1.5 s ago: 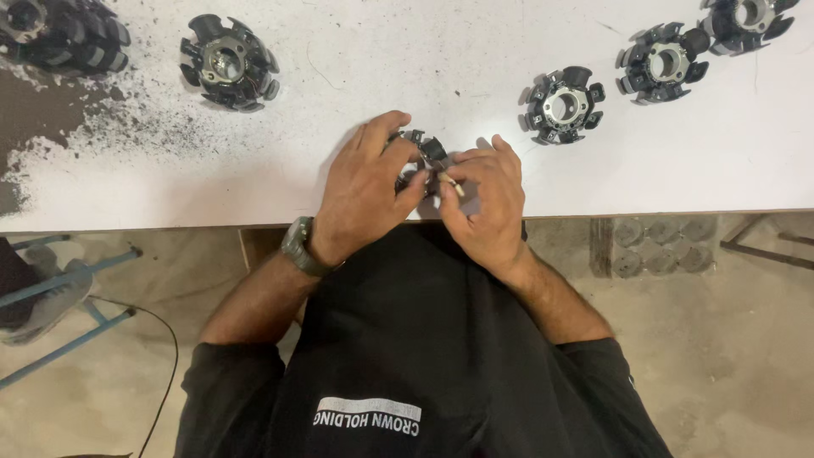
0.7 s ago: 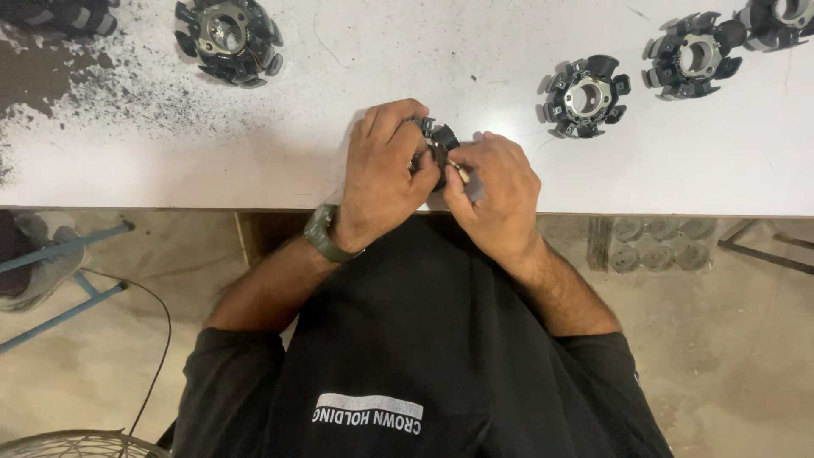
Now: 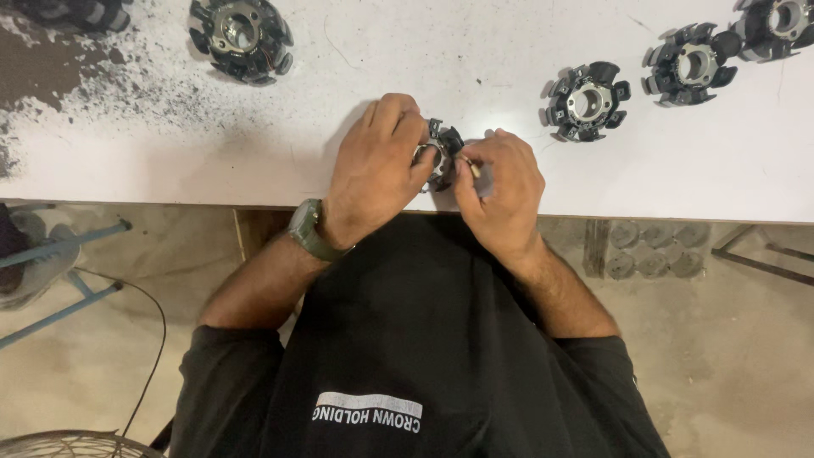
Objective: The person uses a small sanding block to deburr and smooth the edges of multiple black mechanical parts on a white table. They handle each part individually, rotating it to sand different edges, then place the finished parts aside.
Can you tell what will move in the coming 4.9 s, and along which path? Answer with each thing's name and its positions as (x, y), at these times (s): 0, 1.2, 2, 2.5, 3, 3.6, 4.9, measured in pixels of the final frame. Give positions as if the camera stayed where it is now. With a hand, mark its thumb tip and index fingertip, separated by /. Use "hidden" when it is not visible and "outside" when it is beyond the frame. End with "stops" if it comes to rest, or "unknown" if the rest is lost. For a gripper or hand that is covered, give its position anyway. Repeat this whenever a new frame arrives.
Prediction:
small sanding block: (471, 167) (480, 169) (487, 167) (483, 181) (477, 186) (619, 109) (480, 187)
black stator with metal hub: (430, 155) (453, 159) (463, 161) (462, 166) (462, 166) (594, 105) (613, 105)
black stator with metal hub: (238, 33) (238, 33) (238, 33) (238, 33) (238, 33) (261, 10) (445, 163)
black stator with metal hub: (585, 103) (585, 103) (585, 103) (585, 103) (585, 103) (669, 46) (676, 38)
left hand: (429, 153)/(421, 135) (429, 151)/(430, 140) (449, 151)/(452, 135) (433, 160)/(435, 150) (432, 169)/(437, 154) (311, 38)/outside (445, 169)/(445, 146)
right hand: (461, 160)/(470, 153) (469, 160)/(479, 149) (477, 161)/(488, 152) (471, 171)/(479, 165) (468, 172)/(471, 168) (608, 101)/(621, 98) (472, 183)/(480, 175)

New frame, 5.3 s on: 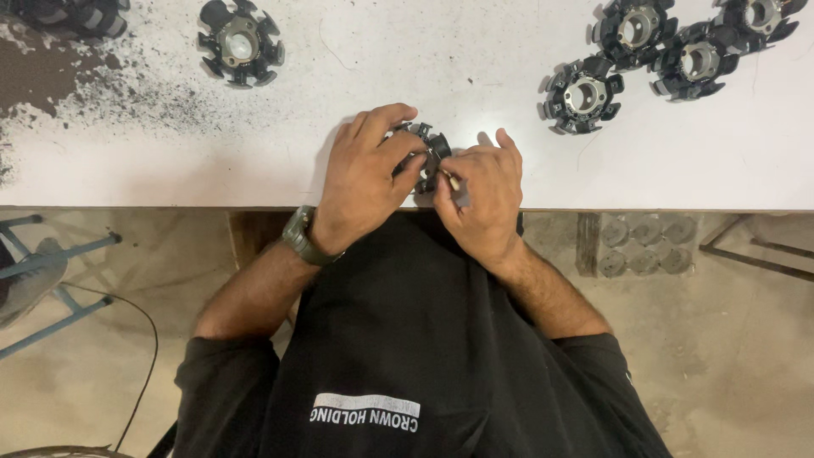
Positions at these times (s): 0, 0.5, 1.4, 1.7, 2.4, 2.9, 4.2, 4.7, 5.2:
small sanding block: (450, 179) (447, 175) (459, 176) (456, 162) (453, 163) (446, 185) (439, 100) stops
black stator with metal hub: (417, 158) (416, 159) (415, 157) (415, 159) (417, 166) (422, 172) (432, 105) stops
left hand: (419, 160)/(417, 147) (420, 162)/(415, 153) (412, 163)/(399, 146) (413, 153)/(407, 134) (414, 163)/(419, 146) (405, 168)/(406, 155) (401, 169)/(389, 113) (374, 177)/(352, 142) (363, 158)/(362, 154)

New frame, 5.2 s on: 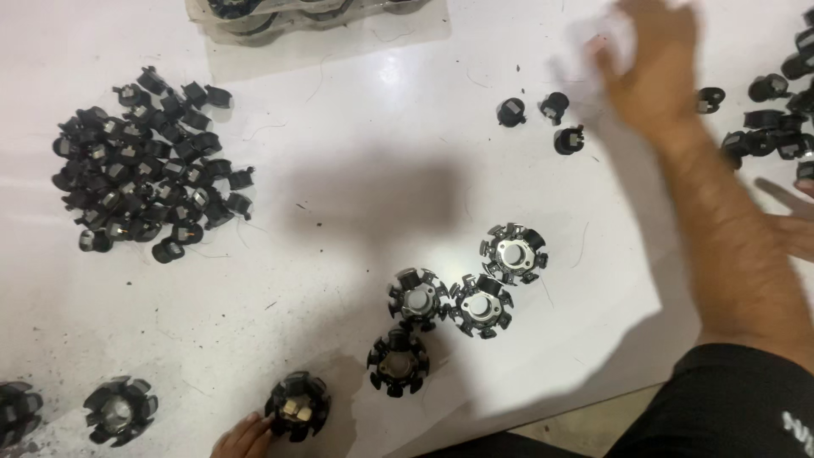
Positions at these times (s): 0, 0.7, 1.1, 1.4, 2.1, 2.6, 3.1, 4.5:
small sanding block: (296, 408) (296, 408) (296, 408) (301, 409) (449, 408) outside (371, 400) outside
black stator with metal hub: (298, 406) (298, 406) (298, 406) (281, 431) outside outside stops
black stator with metal hub: (120, 411) (120, 411) (120, 411) (120, 411) (120, 411) (120, 411) outside outside
left hand: (286, 417)/(286, 411) outside/(260, 444) outside/(227, 445) outside/(230, 401) outside/(345, 403) (241, 426)/(164, 369) outside/(241, 439) outside
right hand: (595, 58)/(612, 16) (427, 440)/(433, 385) (385, 423)/(388, 404) (308, 421)/(306, 416) (443, 419)/(446, 416) outside (373, 415)/(376, 407) outside

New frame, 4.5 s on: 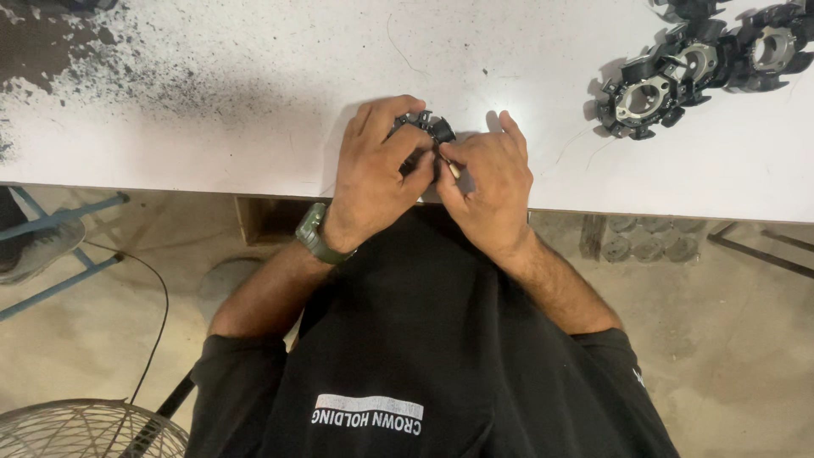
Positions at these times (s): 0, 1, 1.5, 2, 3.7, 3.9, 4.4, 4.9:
small sanding block: (452, 167) (465, 164) (455, 162) (450, 175) (599, 119) (640, 93) (518, 155) (449, 178)
black stator with metal hub: (421, 145) (421, 149) (415, 152) (426, 159) (575, 115) (616, 90) (627, 94) (627, 94)
black stator with metal hub: hidden hidden hidden hidden outside (124, 25) (412, 155) (416, 151)
black stator with metal hub: hidden hidden hidden hidden outside (143, 38) (145, 57) (145, 57)
black stator with metal hub: hidden hidden hidden hidden (133, 11) (165, 50) (173, 74) (173, 74)
left hand: (426, 157)/(423, 145) (417, 157)/(401, 142) (407, 137)/(404, 129) (408, 147)/(407, 137) (169, 18)/outside (191, 57)/outside (411, 189)/(465, 112) (417, 160)/(411, 145)
right hand: (444, 160)/(449, 152) (455, 161)/(466, 153) (445, 156)/(452, 149) (437, 168)/(442, 164) (590, 118)/(601, 115) (634, 102)/(645, 89) (514, 164)/(531, 159) (441, 174)/(447, 167)

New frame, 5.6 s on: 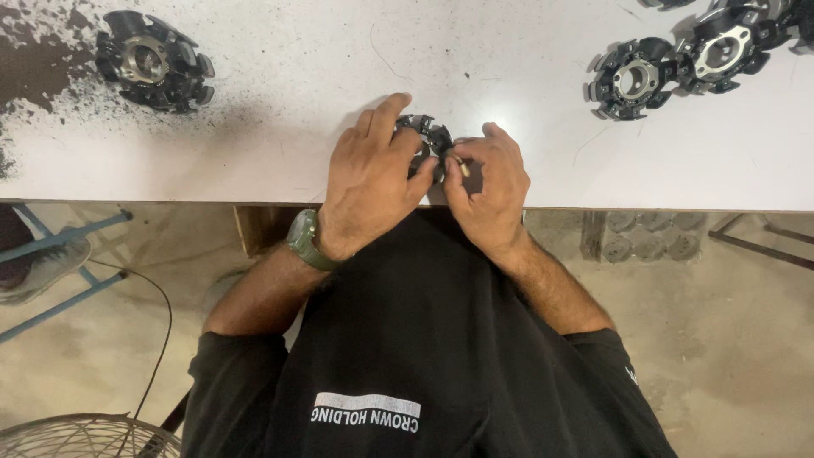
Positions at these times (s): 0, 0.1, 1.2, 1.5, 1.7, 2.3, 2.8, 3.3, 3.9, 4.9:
small sanding block: (460, 165) (460, 165) (450, 173) (454, 172) (453, 178) (465, 170) (462, 166) (460, 167) (452, 182) (445, 182)
black stator with metal hub: (418, 150) (418, 152) (417, 150) (419, 150) (418, 152) (419, 156) (421, 157) (423, 157) (431, 166) (428, 166)
left hand: (426, 165)/(409, 148) (420, 156)/(409, 146) (415, 164)/(411, 158) (424, 153)/(416, 147) (421, 156)/(415, 150) (415, 162)/(402, 148) (413, 153)/(406, 136) (412, 143)/(409, 138) (410, 155)/(409, 147) (409, 160)/(404, 154)
right hand: (451, 158)/(461, 151) (450, 156)/(460, 149) (438, 169)/(447, 156) (443, 167)/(450, 158) (441, 171)/(448, 162) (459, 163)/(468, 155) (449, 160)/(459, 151) (444, 161)/(454, 155) (436, 172)/(444, 169) (436, 176)/(443, 174)

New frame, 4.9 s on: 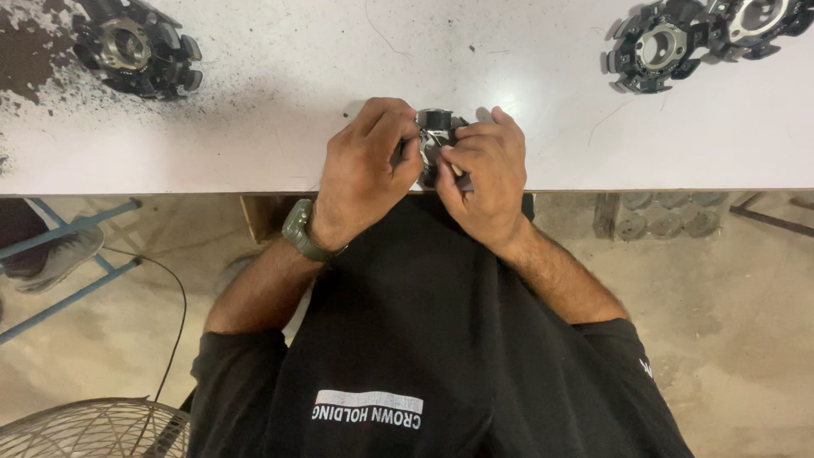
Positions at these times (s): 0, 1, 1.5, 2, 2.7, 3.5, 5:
small sanding block: (452, 164) (445, 153) (591, 40) (517, 139) (455, 149) (457, 150) (462, 157)
black stator with metal hub: (656, 47) (656, 47) (670, 37) (660, 46) stops
black stator with metal hub: (432, 148) (435, 146) (570, 34) (579, 25) stops
black stator with metal hub: (127, 45) (127, 45) (119, 27) (420, 128) (424, 128) (428, 129) (433, 135)
left hand: (413, 141)/(407, 135) (412, 149)/(410, 140) (185, 13)/outside (458, 172)/(442, 86) (425, 142)/(419, 134) (432, 132)/(426, 126) (422, 121)/(422, 110)
right hand: (442, 157)/(450, 155) (445, 147)/(445, 147) (583, 33)/(589, 30) (510, 144)/(527, 132) (448, 145)/(453, 133) (453, 145)/(455, 137) (450, 150)/(458, 145)

